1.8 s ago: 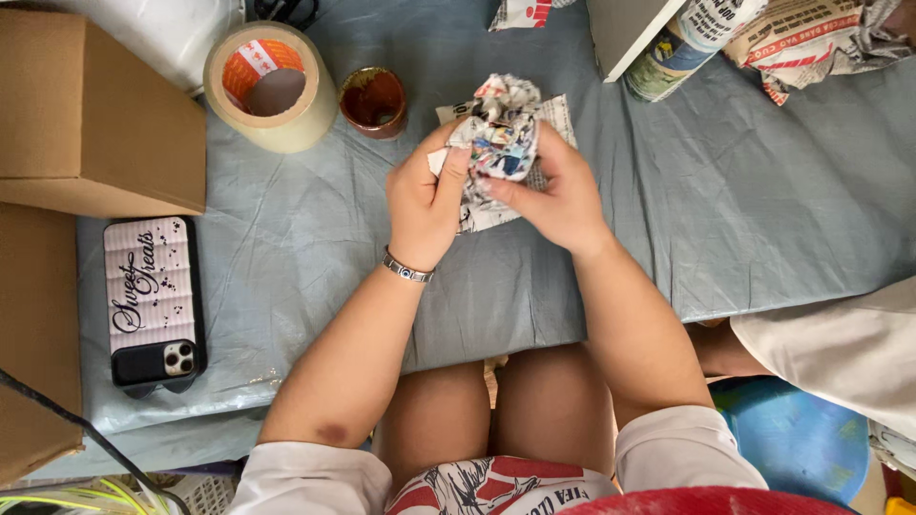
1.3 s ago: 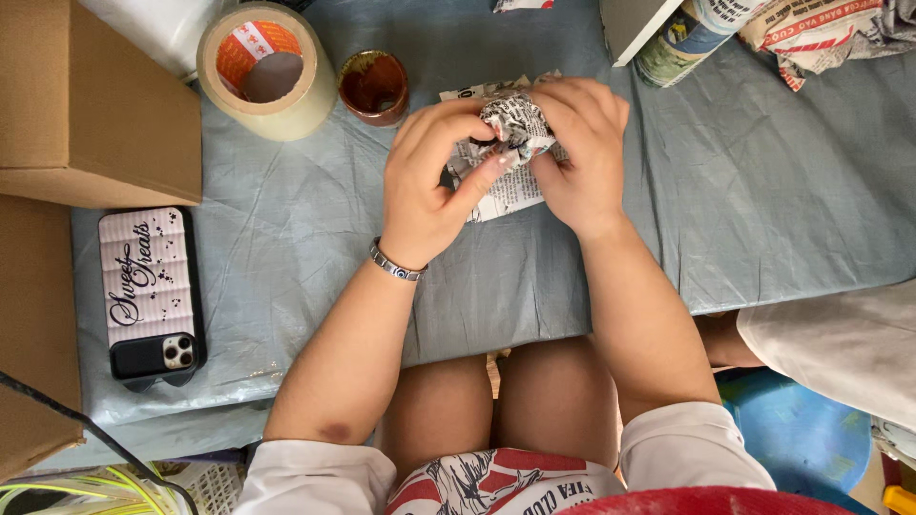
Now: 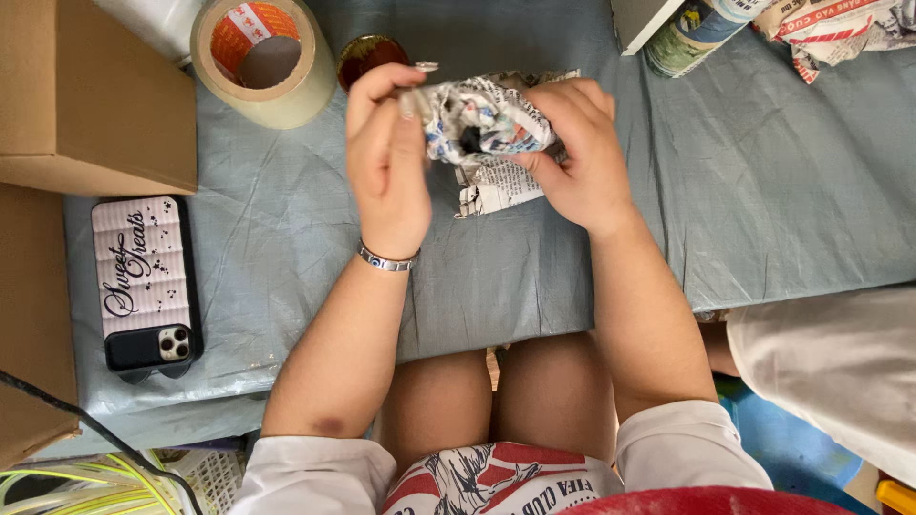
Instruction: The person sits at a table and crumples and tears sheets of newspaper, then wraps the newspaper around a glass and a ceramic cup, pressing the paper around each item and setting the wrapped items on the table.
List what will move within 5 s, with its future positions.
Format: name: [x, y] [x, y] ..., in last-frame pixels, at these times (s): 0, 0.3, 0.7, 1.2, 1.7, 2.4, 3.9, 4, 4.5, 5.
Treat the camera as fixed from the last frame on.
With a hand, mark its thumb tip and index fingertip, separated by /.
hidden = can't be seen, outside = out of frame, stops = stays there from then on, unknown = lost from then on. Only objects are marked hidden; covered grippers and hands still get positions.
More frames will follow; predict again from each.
crumpled newspaper sheet with colour photos: [484, 120] [485, 120] [486, 96] [488, 83] [520, 70] [532, 95] [543, 117] [534, 116] [529, 108] [533, 120]
left hand: [407, 105]/[426, 117] [485, 144]/[462, 78] [423, 120]/[422, 93] [522, 160]/[517, 122] [493, 150]/[487, 144] [519, 164]/[530, 85] [457, 115]/[413, 84] [465, 108]/[425, 93] [462, 113]/[453, 99] [438, 115]/[452, 128]
right hand: [507, 154]/[524, 98] [528, 150]/[524, 97] [515, 135]/[544, 86] [546, 137]/[545, 134] [562, 101]/[555, 106] [535, 159]/[511, 123] [679, 64]/[717, 20] [717, 89]/[774, 54] [476, 199]/[491, 128] [507, 183]/[510, 129]

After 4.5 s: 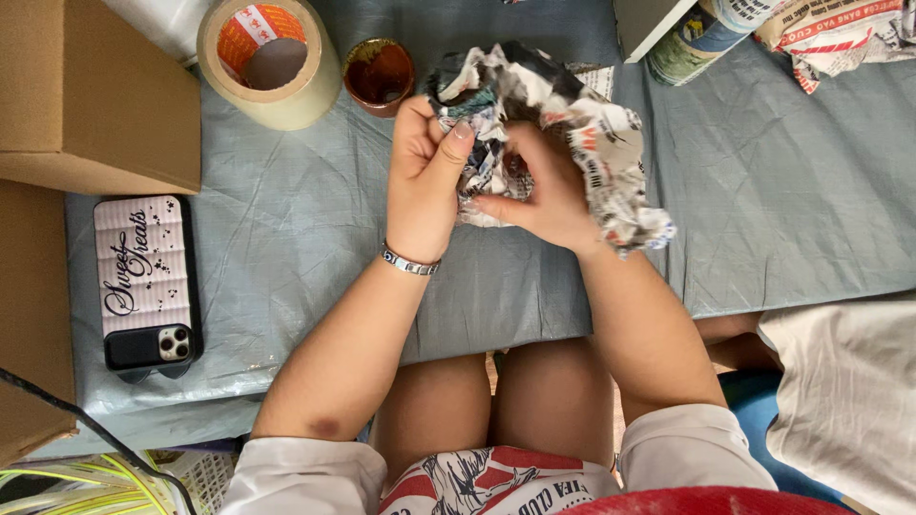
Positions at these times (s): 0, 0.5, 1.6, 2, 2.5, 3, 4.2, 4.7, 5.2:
crumpled newspaper sheet with colour photos: [532, 114] [536, 127] [429, 139] [440, 140] [469, 161] [485, 145] [519, 146] [511, 168] [498, 172]
clear stemmed glass: hidden hidden [680, 77] [638, 60] [620, 37] stops
left hand: [466, 118]/[457, 105] [442, 120]/[456, 133] [258, 94]/[278, 51] [308, 91]/[326, 51] [361, 94]/[380, 60] [397, 78]/[416, 52] [441, 122]/[443, 51] [391, 93]/[381, 42] [438, 141]/[440, 51]
right hand: [478, 204]/[494, 134] [509, 189]/[512, 135] [641, 89]/[682, 70] [588, 83]/[622, 51] [649, 82]/[683, 66] [532, 148]/[542, 102] [652, 122]/[630, 72] [673, 135]/[647, 101] [634, 157]/[623, 146]

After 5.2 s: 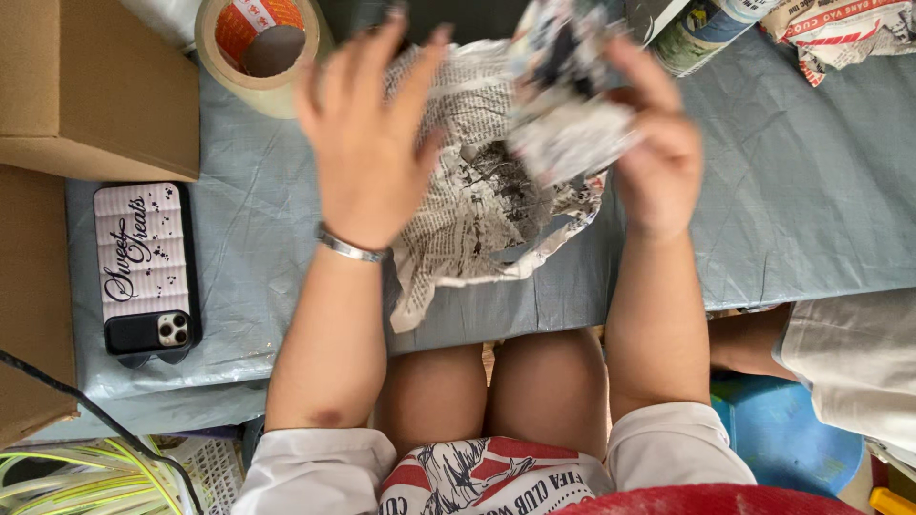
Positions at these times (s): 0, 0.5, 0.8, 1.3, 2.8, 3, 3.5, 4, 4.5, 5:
crumpled newspaper sheet with colour photos: [494, 164] [459, 162] [480, 185] [501, 208] [509, 275] [512, 285] [524, 325] [526, 286] [507, 254] [512, 309]
left hand: [435, 133]/[436, 42] [382, 98]/[403, 83] [431, 115]/[437, 108] [414, 111]/[368, 25] [418, 341]/[457, 303] [407, 351]/[456, 317] [424, 344]/[449, 327] [424, 355]/[420, 317] [422, 283]/[379, 264] [484, 339]/[515, 311]
right hand: [629, 151]/[618, 140] [528, 148]/[595, 53] [551, 133]/[558, 81] [568, 123]/[571, 122] [597, 328]/[576, 312] [593, 325]/[572, 297] [634, 313]/[628, 305] [630, 283]/[631, 284] [610, 246]/[617, 239] [590, 417]/[570, 363]

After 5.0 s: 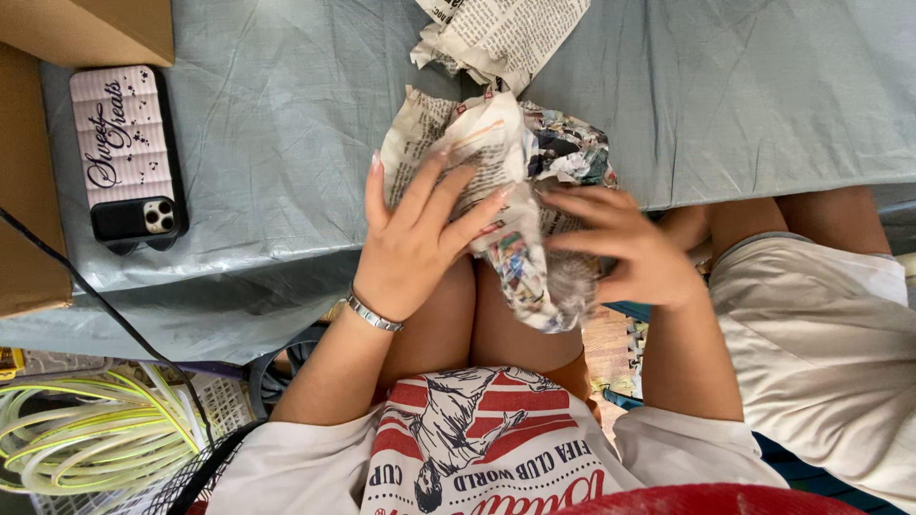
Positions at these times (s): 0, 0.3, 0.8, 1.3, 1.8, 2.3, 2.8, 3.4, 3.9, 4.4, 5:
crumpled newspaper sheet with colour photos: [501, 193] [496, 191] [492, 175] [465, 182] [466, 190] [496, 169] [499, 154] [485, 155] [486, 169] [497, 172] [496, 155]
left hand: [473, 226]/[503, 188] [450, 227]/[481, 189] [479, 254]/[476, 193] [455, 270]/[404, 228] [392, 228]/[385, 217] [397, 148]/[384, 138] [393, 146]/[378, 137] [416, 160]/[461, 114] [437, 226]/[432, 135] [409, 211]/[439, 177] [407, 154]/[409, 151]
right hand: [579, 300]/[560, 248] [571, 200]/[571, 132] [572, 134]/[573, 106] [511, 174]/[498, 127] [516, 183]/[481, 154] [624, 184]/[593, 155] [611, 170]/[630, 173] [539, 198]/[549, 132] [579, 225]/[554, 175] [587, 193]/[576, 167] [605, 142]/[603, 153]

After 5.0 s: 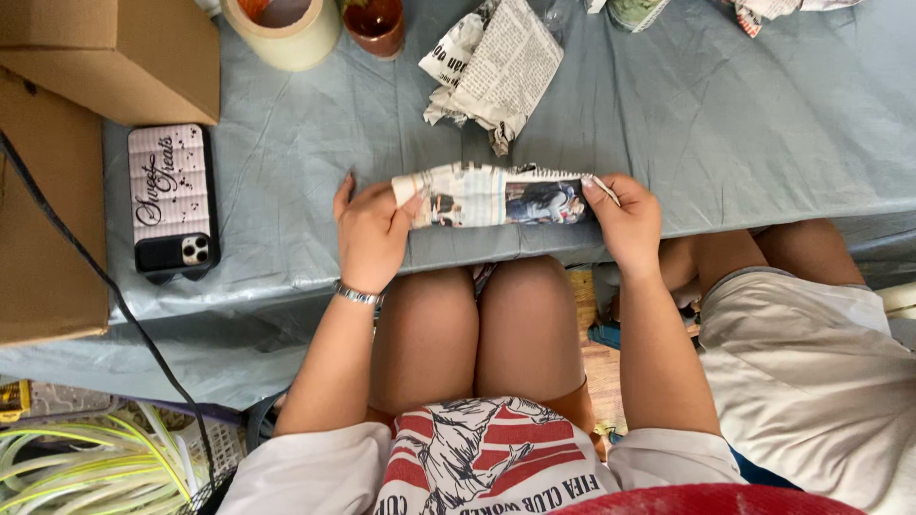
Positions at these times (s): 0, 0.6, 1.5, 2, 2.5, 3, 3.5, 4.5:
crumpled newspaper sheet with colour photos: [494, 197] [472, 197] [461, 200] [452, 196] [449, 207] [450, 204] [463, 191] [467, 196]
left hand: [416, 196]/[417, 194] [466, 277]/[495, 257] [428, 231]/[420, 249] [430, 242]/[446, 198] [437, 235]/[416, 182] [440, 253]/[398, 186] [480, 219]/[457, 162] [460, 231]/[454, 176]
right hand: [589, 185]/[589, 196] [534, 291]/[523, 257] [505, 219]/[510, 210] [475, 186]/[503, 168] [492, 212]/[456, 172] [481, 216]/[471, 169] [497, 205]/[485, 174] [504, 155]/[527, 69]

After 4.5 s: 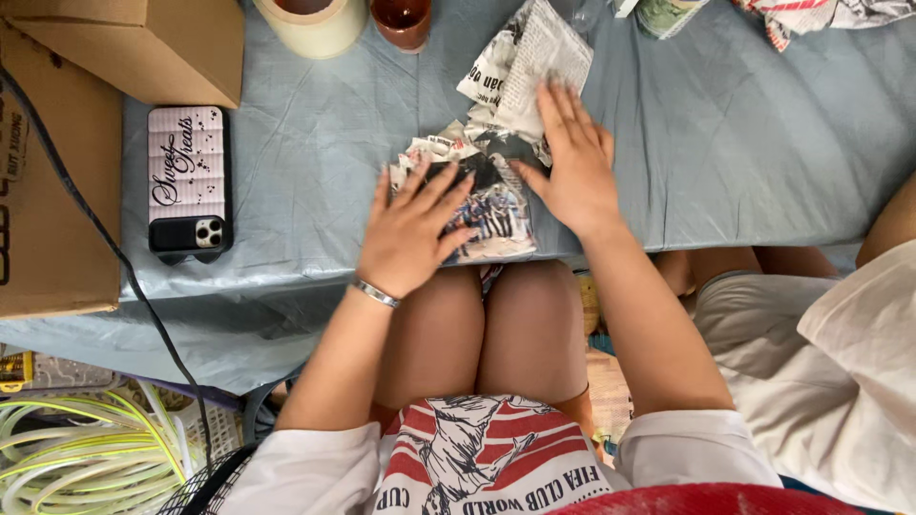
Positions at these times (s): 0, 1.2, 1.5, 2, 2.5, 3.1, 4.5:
crumpled newspaper sheet with colour photos: [479, 197] [399, 154] [400, 145] [479, 129] [563, 82] [508, 129] [503, 114]
folded black-and-white newspaper piece: [532, 69] [445, 180] [453, 161] [548, 95] [531, 45] [554, 56] [549, 20]
newspaper-wrapped bundle with red print: hidden hidden hidden hidden outside outside [474, 32]
left hand: [470, 232]/[467, 177] [448, 225]/[434, 162] [385, 187]/[365, 124] [416, 191]/[402, 145] [513, 55]/[523, 16] [504, 104]/[509, 56] [482, 65]/[486, 41]
right hand: [518, 159]/[547, 76] [462, 252]/[449, 194] [428, 244]/[424, 186] [476, 119]/[518, 76] [479, 91]/[493, 77] outside [499, 123]/[511, 73]

